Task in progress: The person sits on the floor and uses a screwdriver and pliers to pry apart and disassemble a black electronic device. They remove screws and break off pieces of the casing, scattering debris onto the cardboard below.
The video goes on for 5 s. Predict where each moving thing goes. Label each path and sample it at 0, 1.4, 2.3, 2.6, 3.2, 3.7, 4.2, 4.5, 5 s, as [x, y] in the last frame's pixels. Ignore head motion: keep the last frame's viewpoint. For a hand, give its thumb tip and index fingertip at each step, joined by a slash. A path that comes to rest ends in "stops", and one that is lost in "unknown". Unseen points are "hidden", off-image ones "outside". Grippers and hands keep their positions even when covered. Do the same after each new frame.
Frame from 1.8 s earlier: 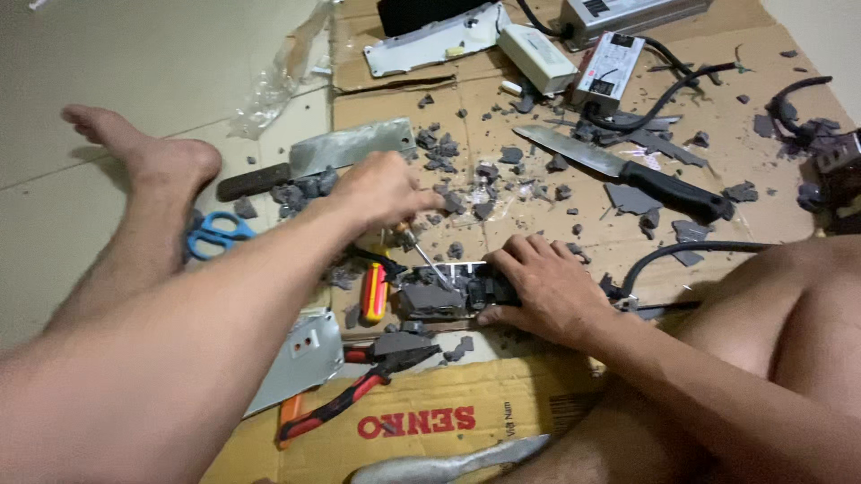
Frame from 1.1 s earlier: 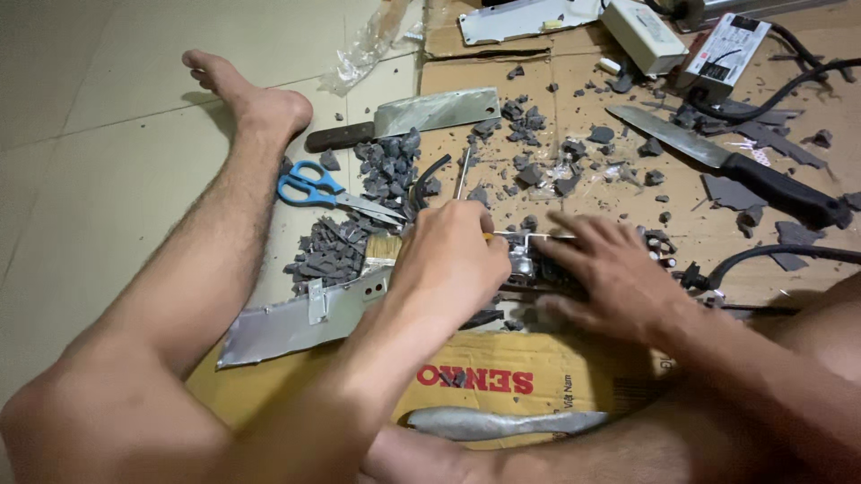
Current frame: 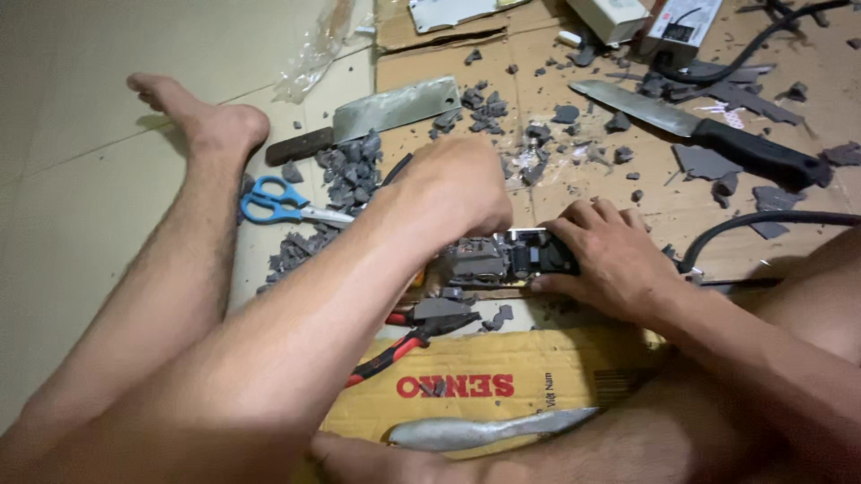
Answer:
thin metal-shaft screwdriver: hidden hidden hidden [472, 282] hidden hidden hidden hidden [463, 235]
black electronic device with exposed circuit board: [514, 259] [547, 254] [522, 255] [528, 253] [536, 246] [522, 257] [526, 253] [548, 249] [521, 252]
left hand: [491, 212]/[478, 206] [509, 242]/[521, 241] [471, 299]/[460, 313] [478, 286]/[479, 291] [522, 286]/[524, 292] [474, 311]/[471, 320] [470, 292]/[468, 287] [492, 240]/[496, 242] [465, 245]/[463, 239]
right hand: [533, 289]/[545, 228] [534, 287]/[554, 243] [531, 287]/[547, 231] [532, 284]/[547, 228] [549, 277]/[556, 235] [534, 281]/[548, 225] stops

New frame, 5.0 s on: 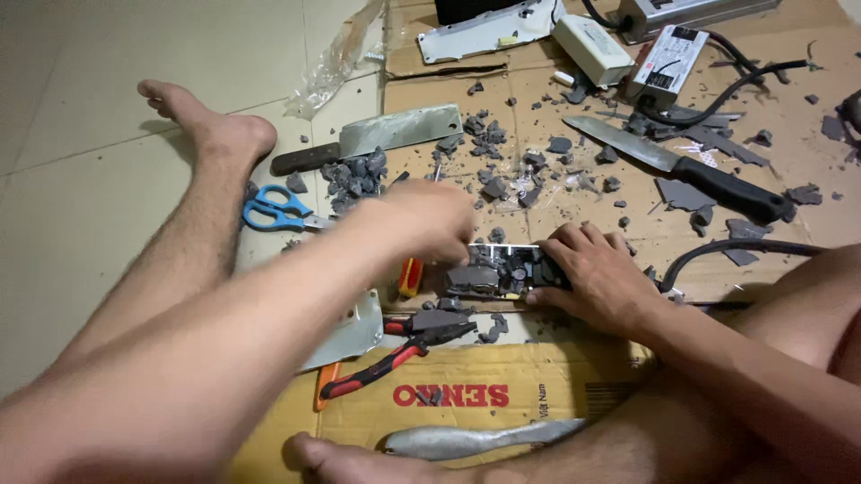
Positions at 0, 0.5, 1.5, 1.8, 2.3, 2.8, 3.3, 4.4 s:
thin metal-shaft screwdriver: [464, 251] hidden hidden hidden [495, 315] [501, 328] [511, 323] [509, 336]
black electronic device with exposed circuit board: [517, 272] [522, 274] [547, 277] [516, 279] stops
left hand: [466, 260]/[463, 255] [487, 229]/[469, 234] [510, 273]/[502, 277] [466, 286]/[451, 289] [491, 353]/[485, 355] [497, 358]/[497, 369] [506, 346]/[512, 349] [496, 345]/[515, 355]
right hand: [528, 301]/[540, 248] [528, 305]/[540, 252] [533, 305]/[542, 251] [524, 307]/[540, 251] [529, 295]/[542, 250] [539, 314]/[540, 242] [536, 311]/[535, 237] [529, 302]/[523, 227]

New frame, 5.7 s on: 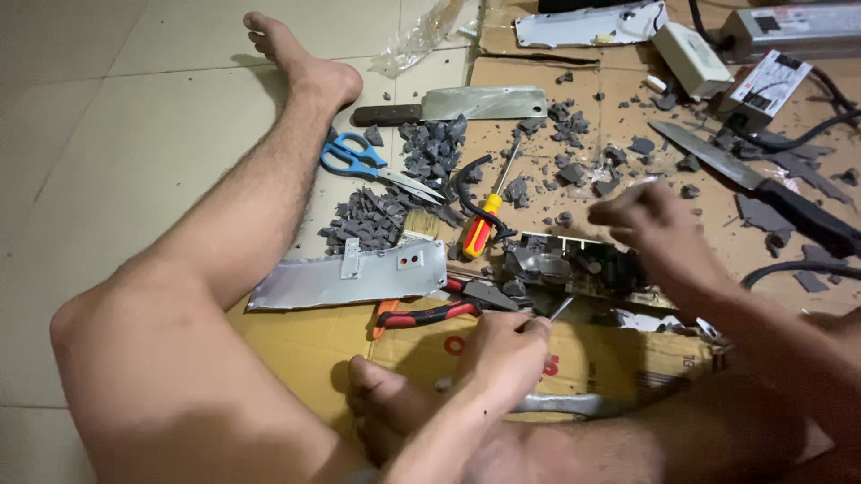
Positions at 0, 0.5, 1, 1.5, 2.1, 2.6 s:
black electronic device with exposed circuit board: [579, 266] [578, 267] [581, 271] [593, 269] [590, 272] [597, 265]
left hand: [544, 320]/[554, 347] [553, 291]/[547, 295] [565, 257]/[558, 258] [589, 229]/[580, 244] [573, 257]/[566, 257] [573, 284]/[573, 286]
right hand: [615, 211]/[613, 216] [581, 294]/[598, 245] [580, 293]/[600, 253] [579, 291]/[600, 256] [582, 301]/[596, 255] [578, 299]/[600, 258]

